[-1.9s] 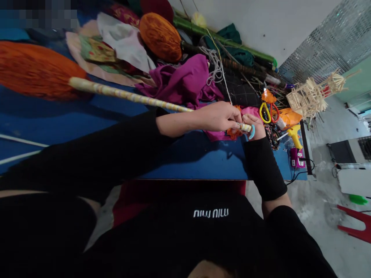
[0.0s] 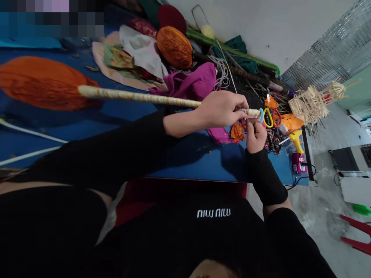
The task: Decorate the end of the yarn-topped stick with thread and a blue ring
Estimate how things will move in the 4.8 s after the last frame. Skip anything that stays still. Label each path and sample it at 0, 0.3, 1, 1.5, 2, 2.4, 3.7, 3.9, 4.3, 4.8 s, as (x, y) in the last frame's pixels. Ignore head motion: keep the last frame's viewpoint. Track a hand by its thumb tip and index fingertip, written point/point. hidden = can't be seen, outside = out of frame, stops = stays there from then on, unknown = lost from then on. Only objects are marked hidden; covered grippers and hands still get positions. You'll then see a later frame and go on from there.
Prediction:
thread-wrapped stick with orange yarn head and blue ring: (133, 96) (133, 94) (150, 98) (153, 98) (143, 100) (123, 99) (143, 98) (147, 101) (150, 101) (150, 100)
pale yellow thread: (229, 69) (228, 68) (229, 75) (230, 79) (239, 76) (238, 76) (233, 74) (234, 78) (235, 83) (240, 78)
left hand: (242, 113)/(244, 110) (242, 113)/(242, 110) (242, 129)/(241, 130) (240, 135)/(239, 140) (244, 121)/(247, 120) (239, 111)/(242, 111) (240, 127)/(244, 126) (241, 131)/(244, 132) (241, 134)/(244, 134) (246, 128)/(247, 127)

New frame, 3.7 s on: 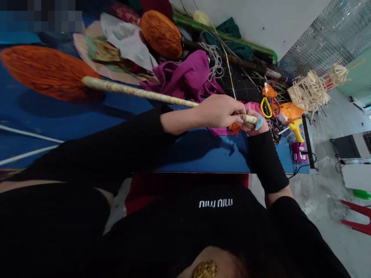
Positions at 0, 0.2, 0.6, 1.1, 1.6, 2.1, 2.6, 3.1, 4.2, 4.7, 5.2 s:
thread-wrapped stick with orange yarn head and blue ring: (133, 91) (138, 94) (142, 94) (142, 93) (133, 92) (128, 91) (133, 85) (143, 92) (131, 94) (129, 92) (137, 86)
pale yellow thread: (227, 62) (229, 66) (229, 71) (235, 65) (232, 62) (223, 53) (222, 51) (223, 63) (233, 61) (225, 56) (223, 56)
left hand: (238, 118)/(242, 117) (239, 122)/(242, 123) (239, 126)/(242, 126) (244, 119)/(245, 119) (241, 114)/(246, 109) (243, 104)/(241, 103) (243, 105)/(243, 106) (243, 120)/(241, 123) (242, 106)/(248, 103) (243, 103)/(245, 102) (242, 108)/(244, 109)
right hand: (247, 102)/(246, 117) (246, 105)/(248, 117) (246, 108)/(249, 121) (254, 112)/(253, 119) (248, 115)/(249, 114) (250, 117)/(246, 113) (245, 108)/(247, 121) (247, 108)/(252, 118) (252, 113)/(254, 112) (250, 116)/(245, 116) (246, 111)/(245, 121)

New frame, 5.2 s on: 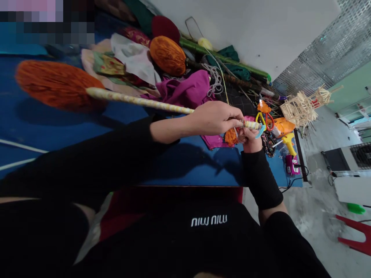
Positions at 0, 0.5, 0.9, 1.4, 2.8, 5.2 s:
thread-wrapped stick with orange yarn head and blue ring: (139, 101) (147, 108) (153, 107) (144, 106) (145, 104) (149, 107)
pale yellow thread: (223, 77) (224, 86) (225, 87) (231, 85) (223, 76) hidden
left hand: (239, 122)/(240, 123) (237, 138)/(237, 143) (236, 147)/(225, 152) (239, 129)/(242, 128) (239, 130)/(238, 134) (235, 136)/(237, 139)
right hand: (243, 125)/(241, 135) (242, 129)/(244, 135) (237, 140)/(243, 145) (242, 129)/(245, 129) (241, 123)/(240, 137) unknown

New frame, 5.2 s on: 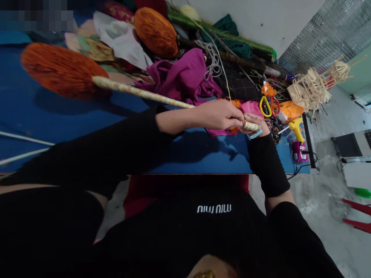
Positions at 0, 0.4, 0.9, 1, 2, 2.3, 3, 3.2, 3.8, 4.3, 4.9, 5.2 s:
thread-wrapped stick with orange yarn head and blue ring: (142, 93) (143, 94) (141, 95) (140, 94) (134, 92) (137, 91) (139, 96) (139, 96) (131, 89) (127, 90) (131, 85) (129, 83)
pale yellow thread: hidden (223, 70) (223, 65) (224, 64) (220, 58) (219, 59) (221, 64) (222, 63) (227, 65) (227, 63) (228, 60) (217, 51)
left hand: (238, 123)/(240, 126) (236, 129)/(234, 135) (237, 123)/(240, 126) (239, 119)/(242, 122) (241, 109)/(241, 109) (239, 115)/(240, 118) (238, 123)/(237, 125) (237, 125)/(236, 128) (238, 110)/(235, 110) (237, 106)/(235, 106) (237, 103)/(236, 106) (236, 107)/(235, 113)

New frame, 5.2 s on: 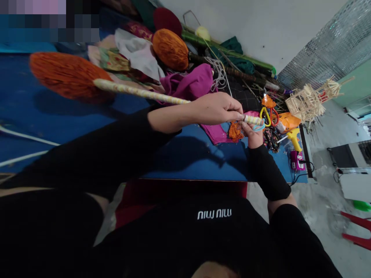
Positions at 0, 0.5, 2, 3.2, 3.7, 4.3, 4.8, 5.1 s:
thread-wrapped stick with orange yarn head and blue ring: (145, 93) (151, 104) (147, 97) (152, 99) (149, 101) (147, 102) (144, 97) (143, 96)
pale yellow thread: (223, 68) (227, 84) (230, 78) hidden (232, 82) (235, 81) (233, 75) (226, 70)
left hand: (239, 117)/(237, 122) (238, 135)/(238, 139) (240, 116)/(239, 116) (238, 130)/(238, 134) (238, 131)/(240, 132) (240, 126)/(238, 129) (240, 117)/(241, 116) (238, 116)/(241, 116)
right hand: (239, 122)/(237, 126) (242, 121)/(247, 131) (244, 127)/(246, 127) unknown

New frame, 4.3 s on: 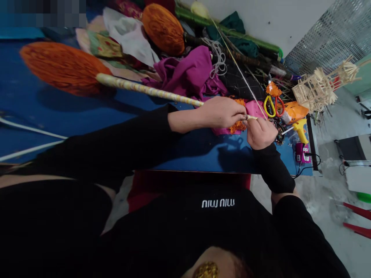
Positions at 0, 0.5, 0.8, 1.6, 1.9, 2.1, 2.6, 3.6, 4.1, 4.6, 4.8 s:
thread-wrapped stick with orange yarn head and blue ring: (143, 90) (138, 83) (137, 83) (145, 90) (147, 93) (146, 91) (144, 89) (137, 89) (141, 83) (152, 90) (152, 91)
pale yellow thread: (237, 65) (234, 58) (227, 51) (230, 66) (231, 71) (231, 74) (242, 68) (237, 61) (230, 59) (228, 64) (228, 65)
left hand: (242, 117)/(240, 120) (242, 106)/(244, 105) (240, 105)/(244, 105) (240, 124)/(241, 130) (239, 131)/(239, 135) (240, 130)/(238, 134) (241, 118)/(243, 119) (242, 108)/(242, 106) (241, 108)/(243, 105) (243, 124)/(242, 127) (241, 127)/(241, 132)
right hand: (243, 120)/(246, 128) (244, 120)/(244, 114) (244, 117)/(238, 121) unknown

